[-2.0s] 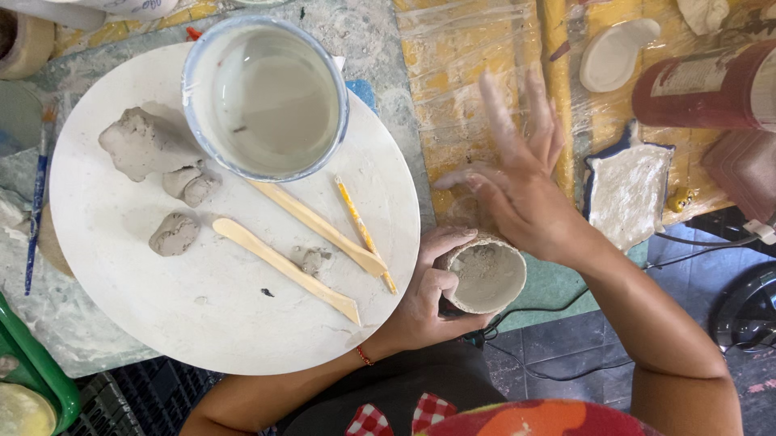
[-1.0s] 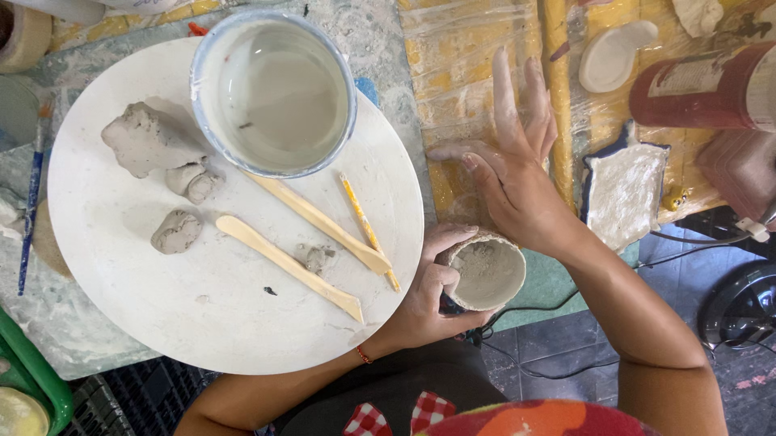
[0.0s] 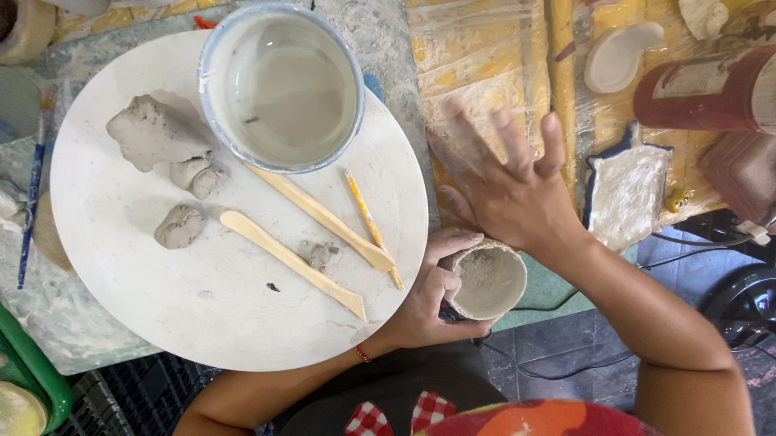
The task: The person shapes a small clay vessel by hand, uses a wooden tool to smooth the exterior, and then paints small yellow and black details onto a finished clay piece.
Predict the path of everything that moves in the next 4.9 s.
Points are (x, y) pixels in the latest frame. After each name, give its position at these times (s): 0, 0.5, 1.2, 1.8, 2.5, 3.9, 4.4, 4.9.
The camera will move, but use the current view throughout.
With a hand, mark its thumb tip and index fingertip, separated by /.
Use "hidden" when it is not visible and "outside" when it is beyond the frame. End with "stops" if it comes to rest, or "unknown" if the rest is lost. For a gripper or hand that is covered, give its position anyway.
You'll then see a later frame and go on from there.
right hand: (452, 193)/(474, 165) (452, 196)/(447, 147) (454, 179)/(451, 133) (451, 179)/(444, 138) (473, 176)/(471, 132) (477, 171)/(467, 134) (469, 162)/(479, 117) (451, 145)/(472, 121)

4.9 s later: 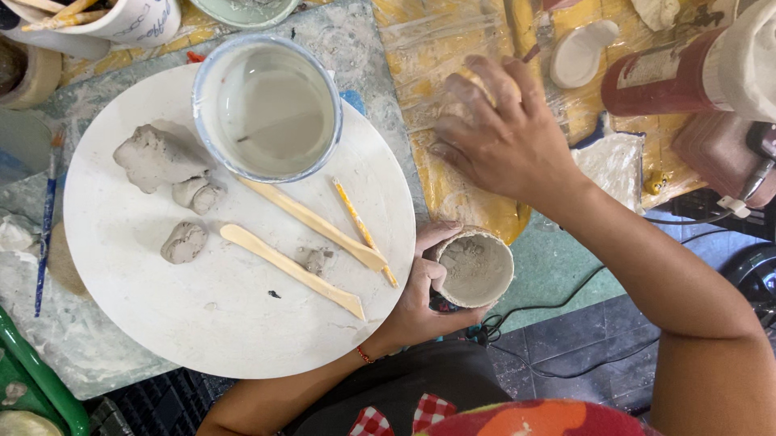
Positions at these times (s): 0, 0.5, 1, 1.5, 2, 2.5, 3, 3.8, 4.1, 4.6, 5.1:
right hand: (436, 152)/(453, 128) (468, 159)/(467, 142) (475, 266)/(473, 254) (472, 173)/(462, 140) (453, 157)/(448, 135) (448, 150)/(450, 140) (474, 217)/(483, 202) (457, 160)/(468, 135) (418, 150)/(458, 127) (437, 145)/(441, 130) (456, 139)/(455, 135)

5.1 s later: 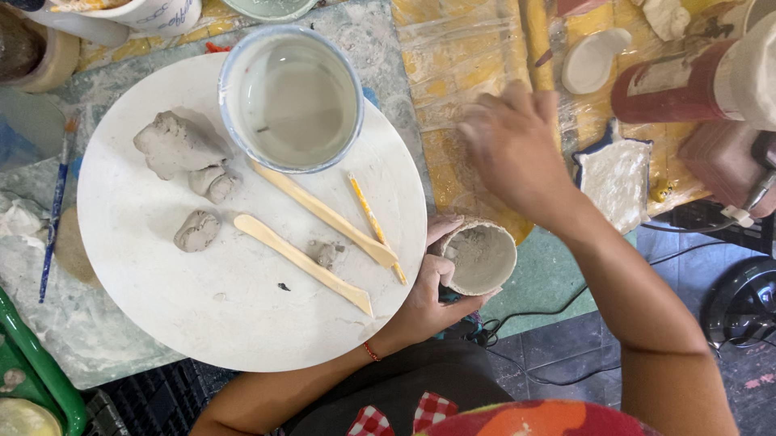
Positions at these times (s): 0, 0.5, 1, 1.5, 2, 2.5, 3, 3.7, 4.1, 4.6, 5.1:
small clay-coated cup: (478, 258) (472, 259) (476, 259) (476, 258) (476, 263) (478, 265) (491, 245) (499, 243) (483, 218) (499, 213) (499, 213)
left hand: (489, 292)/(450, 266) (490, 295)/(448, 269) (489, 294)/(449, 272) (487, 293)/(448, 272) (488, 299)/(449, 266) (487, 301)/(450, 273) (506, 274)/(457, 246) (511, 290)/(495, 255) (515, 322)/(513, 257) (372, 338)/(329, 336) (225, 242)/(179, 215)
right hand: (469, 135)/(469, 131) (500, 275)/(477, 250) (463, 150)/(471, 129) (454, 149)/(458, 130) (497, 260)/(496, 243) (494, 265)/(489, 248) (497, 259)/(494, 235) (500, 252)/(510, 243) (508, 222)/(513, 213) (467, 209)/(466, 167) (351, 236)/(400, 147)

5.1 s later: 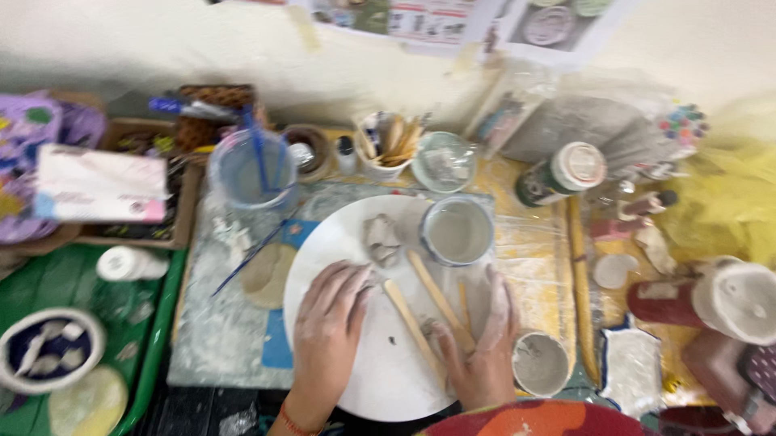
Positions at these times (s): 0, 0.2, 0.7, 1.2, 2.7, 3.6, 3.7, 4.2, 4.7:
small rounded lump of gray clay: (362, 280) (358, 284) (349, 292) (362, 296) (382, 279) (379, 277) stops
left hand: (368, 295)/(363, 266) (364, 303)/(362, 269) (355, 299)/(354, 277) (364, 300)/(366, 285) (381, 284)/(386, 267) (380, 282)/(386, 260) (381, 282)/(384, 255) (382, 279)/(382, 248) (380, 279)/(382, 249)
right hand: (437, 327)/(496, 275) (440, 326)/(493, 277) (448, 322)/(488, 276) (434, 336)/(428, 309) (564, 361)/(563, 359) (555, 363)/(557, 366) (556, 365)/(558, 366) (549, 373)/(560, 367) (554, 368)/(559, 364)

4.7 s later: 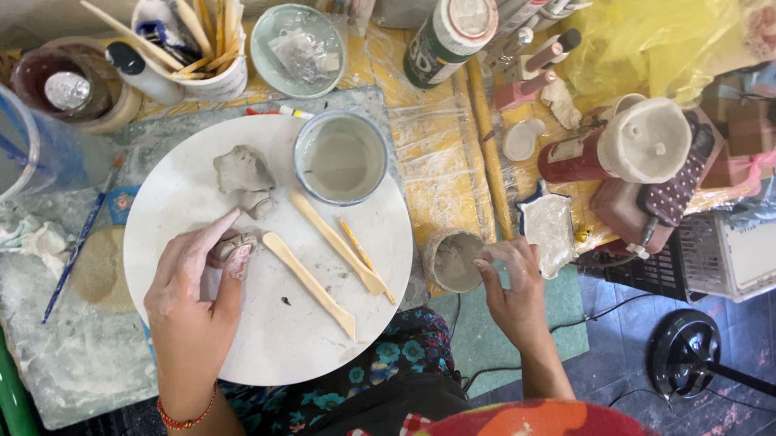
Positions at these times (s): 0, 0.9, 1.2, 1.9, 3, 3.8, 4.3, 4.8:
small rounded lump of gray clay: (233, 247) (228, 240) (225, 240) (223, 238) (218, 238) (197, 236) (203, 235) (200, 240)
small yellow and black figurine: (583, 234) (583, 234) (583, 234) (583, 234) (583, 234) (592, 239) (593, 238) (604, 245)
left hand: (245, 250)/(229, 213) (250, 243)/(231, 211) (246, 243)/(230, 210) (244, 237)/(226, 207) (239, 240)/(221, 211) (215, 240)/(196, 206) (225, 239)/(202, 214) (222, 241)/(197, 211)
right hand: (479, 262)/(483, 257) (469, 266)/(470, 249) (468, 268)/(470, 254) (466, 271)/(469, 262) (457, 280)/(459, 262) (587, 251)/(624, 241) (587, 249)/(630, 236) (583, 255)/(653, 250)

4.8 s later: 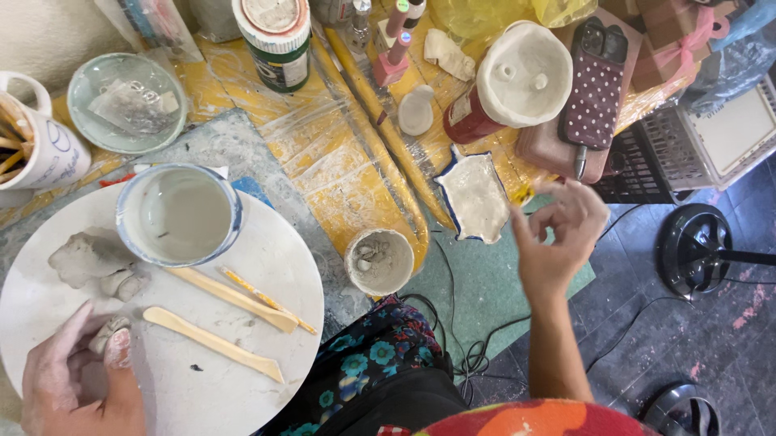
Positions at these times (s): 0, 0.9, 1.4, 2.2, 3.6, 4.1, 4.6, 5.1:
small rounded lump of gray clay: (110, 334) (178, 343) stops
small yellow and black figurine: (523, 194) (235, 424) outside outside outside outside stops
left hand: (125, 331)/(90, 310) outside/(200, 357) outside/(206, 380) outside/(192, 395) outside/(210, 385) outside/(204, 391) stops
right hand: (510, 209)/(570, 185) (319, 409)/(286, 355) (280, 431)/(200, 418) (303, 420)/(252, 421) (295, 419)/(285, 385) (285, 423)/(263, 395) (277, 404)/(292, 380) (276, 412)/(293, 383)

